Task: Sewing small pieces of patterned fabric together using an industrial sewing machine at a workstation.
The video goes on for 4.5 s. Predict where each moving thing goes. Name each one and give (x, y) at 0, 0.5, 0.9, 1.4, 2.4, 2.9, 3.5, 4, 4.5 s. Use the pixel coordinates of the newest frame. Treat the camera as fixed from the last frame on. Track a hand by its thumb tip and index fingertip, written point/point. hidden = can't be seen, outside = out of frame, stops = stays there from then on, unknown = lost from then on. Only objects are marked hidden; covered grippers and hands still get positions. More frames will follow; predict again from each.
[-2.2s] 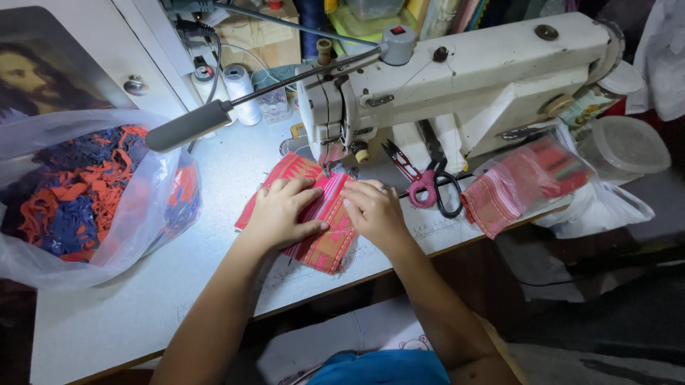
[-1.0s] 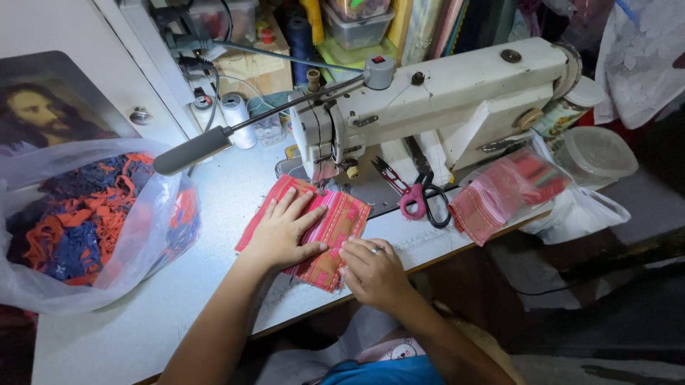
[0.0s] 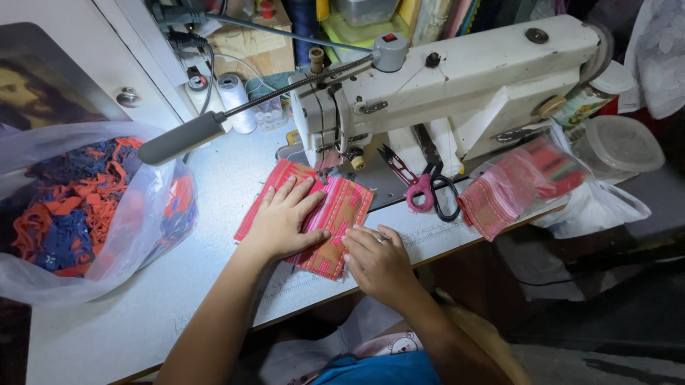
red and gold patterned fabric square: (315, 216) (313, 210) (311, 205) (311, 200) (297, 179) (293, 172) (288, 159) (285, 164) (282, 166)
left hand: (326, 236)/(324, 195) (322, 227)/(321, 193) (322, 223)/(322, 196) (322, 217)/(321, 194) (324, 218)/(323, 197) (320, 213)/(320, 192) (313, 196)/(312, 176) (296, 219)/(302, 197) (291, 216)/(297, 197)
right hand: (345, 256)/(343, 242) (345, 248)/(340, 234) (345, 246)/(338, 229) (346, 239)/(339, 223) (350, 222)/(338, 211) (347, 221)/(335, 209) (338, 212)/(328, 194) (338, 212)/(332, 208) (327, 230)/(315, 217)

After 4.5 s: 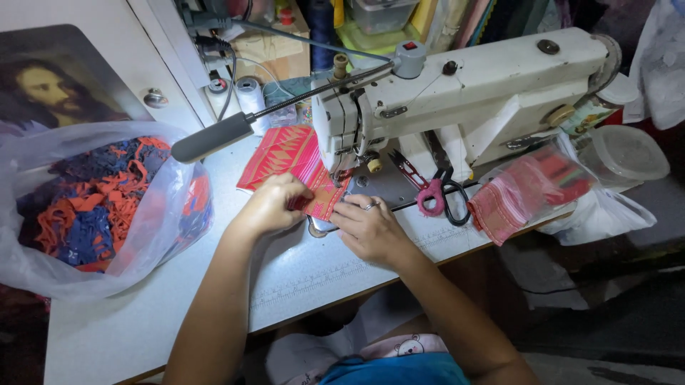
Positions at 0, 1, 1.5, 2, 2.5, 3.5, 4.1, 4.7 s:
left hand: (304, 217)/(311, 198) (322, 215)/(324, 205) (326, 217)/(323, 213) (324, 217)/(327, 213) (322, 216)/(325, 202) (328, 215)/(331, 201) stops
right hand: (341, 231)/(330, 218) (336, 236)/(333, 215) (349, 232)/(338, 227) (369, 205)/(368, 193) (343, 220)/(337, 212) (352, 232)/(334, 220) (352, 233)/(334, 221) (342, 236)/(329, 223)

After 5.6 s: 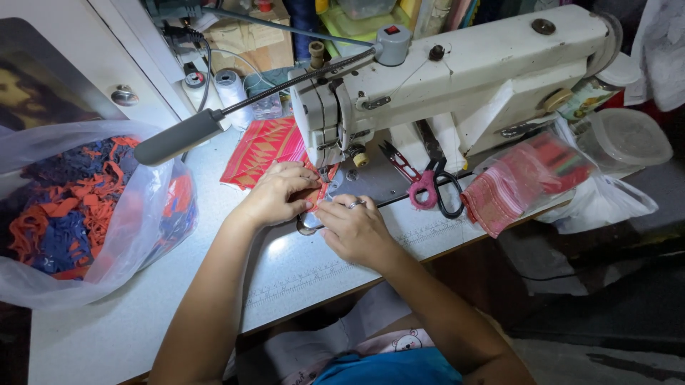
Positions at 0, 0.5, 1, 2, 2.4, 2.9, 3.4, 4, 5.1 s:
red and gold patterned fabric square: (280, 157) (277, 163) (279, 167) (277, 179) (275, 179) (273, 176) (264, 166) stops
left hand: (311, 205)/(316, 189) (311, 199)/(318, 188) (314, 206)/(320, 189) (319, 208)/(322, 194) (317, 210)/(323, 203) (315, 204)/(321, 196) (314, 190)/(316, 181) (312, 188)/(317, 186) (313, 187)/(316, 187)
right hand: (327, 228)/(315, 212) (333, 219)/(323, 210) (334, 223)/(326, 215) (351, 216)/(340, 215) (354, 217)/(338, 213) (355, 212)/(337, 203) (348, 203)/(332, 190) stops

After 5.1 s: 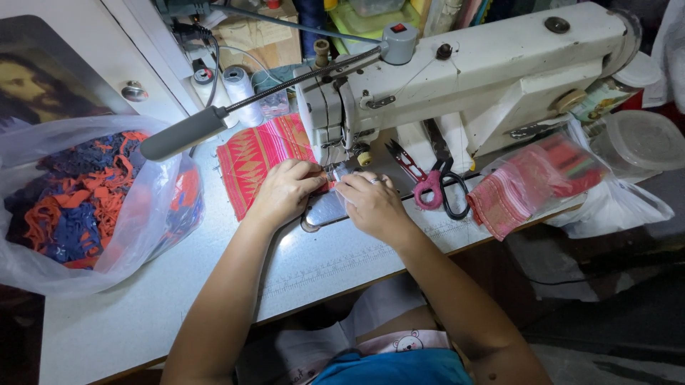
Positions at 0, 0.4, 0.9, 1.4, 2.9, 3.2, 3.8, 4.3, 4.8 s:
red and gold patterned fabric square: (271, 161) (269, 160) (268, 158) (271, 159) (341, 248) (346, 246) (349, 242) stops
left hand: (317, 184)/(320, 184) (317, 183)/(321, 182) (314, 183)/(319, 181) (290, 165)/(295, 153) (346, 239)/(330, 204) (353, 240)/(331, 211) (354, 236)/(330, 211) (356, 234)/(331, 208) (341, 224)/(329, 210)
right hand: (350, 201)/(338, 187) (350, 201)/(337, 187) (352, 201)/(337, 187) (352, 199)/(338, 187) (366, 245)/(360, 231) (496, 134)/(501, 109) outside/(633, 7) (655, 49)/(645, 59) (641, 58)/(628, 67)

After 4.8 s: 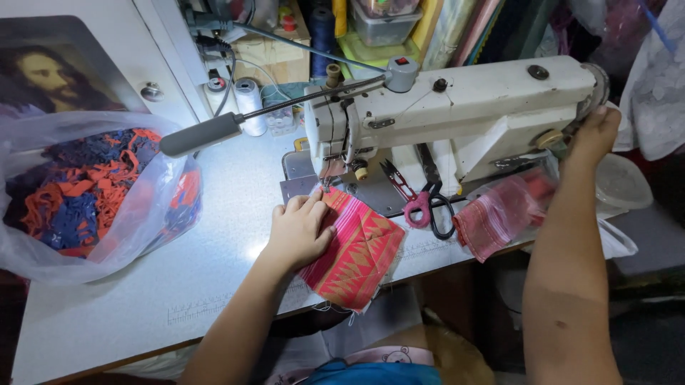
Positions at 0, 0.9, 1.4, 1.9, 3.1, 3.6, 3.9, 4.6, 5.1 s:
sewing machine handwheel: (595, 92) (612, 122) stops
left hand: (334, 228)/(323, 215) (347, 334)/(354, 329) (371, 317)/(369, 313) (371, 311)/(370, 305) (359, 304)/(359, 314) (349, 313)/(361, 321) (364, 323)/(362, 310) (353, 317)/(357, 320) (359, 325)/(359, 330)
right hand: (606, 106)/(596, 113) (397, 303)/(385, 288) (369, 293)/(362, 291) (362, 311)/(353, 310) (361, 299)/(353, 295) (362, 290)/(354, 286) (365, 289)/(356, 282) (366, 307)/(359, 308) (373, 323)/(357, 307)

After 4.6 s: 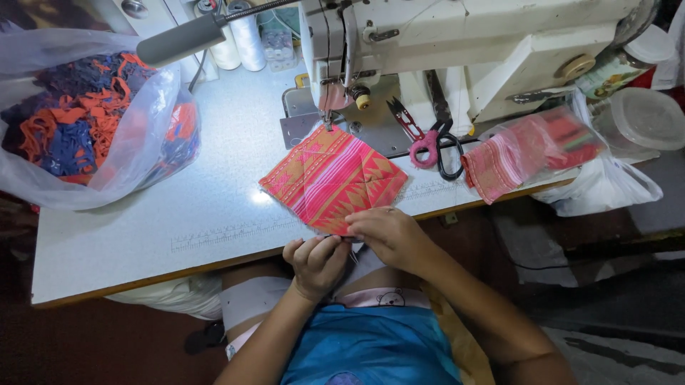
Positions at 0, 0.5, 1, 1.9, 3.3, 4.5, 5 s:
red and gold patterned fabric square: (333, 181) (333, 186) (338, 186) (340, 185) (344, 160) (335, 140) (336, 140)
left hand: (344, 244)/(348, 247) (349, 249)/(349, 255) (340, 216)/(338, 201) (349, 218)/(339, 178) (338, 189)/(324, 143) (336, 168)/(322, 126) (331, 165)/(323, 129)
right hand: (356, 232)/(349, 234) (364, 249)/(348, 233) (356, 253)/(353, 247) (365, 246)/(356, 241) (369, 212)/(359, 207) (368, 185)/(357, 183) (368, 183)/(357, 184)

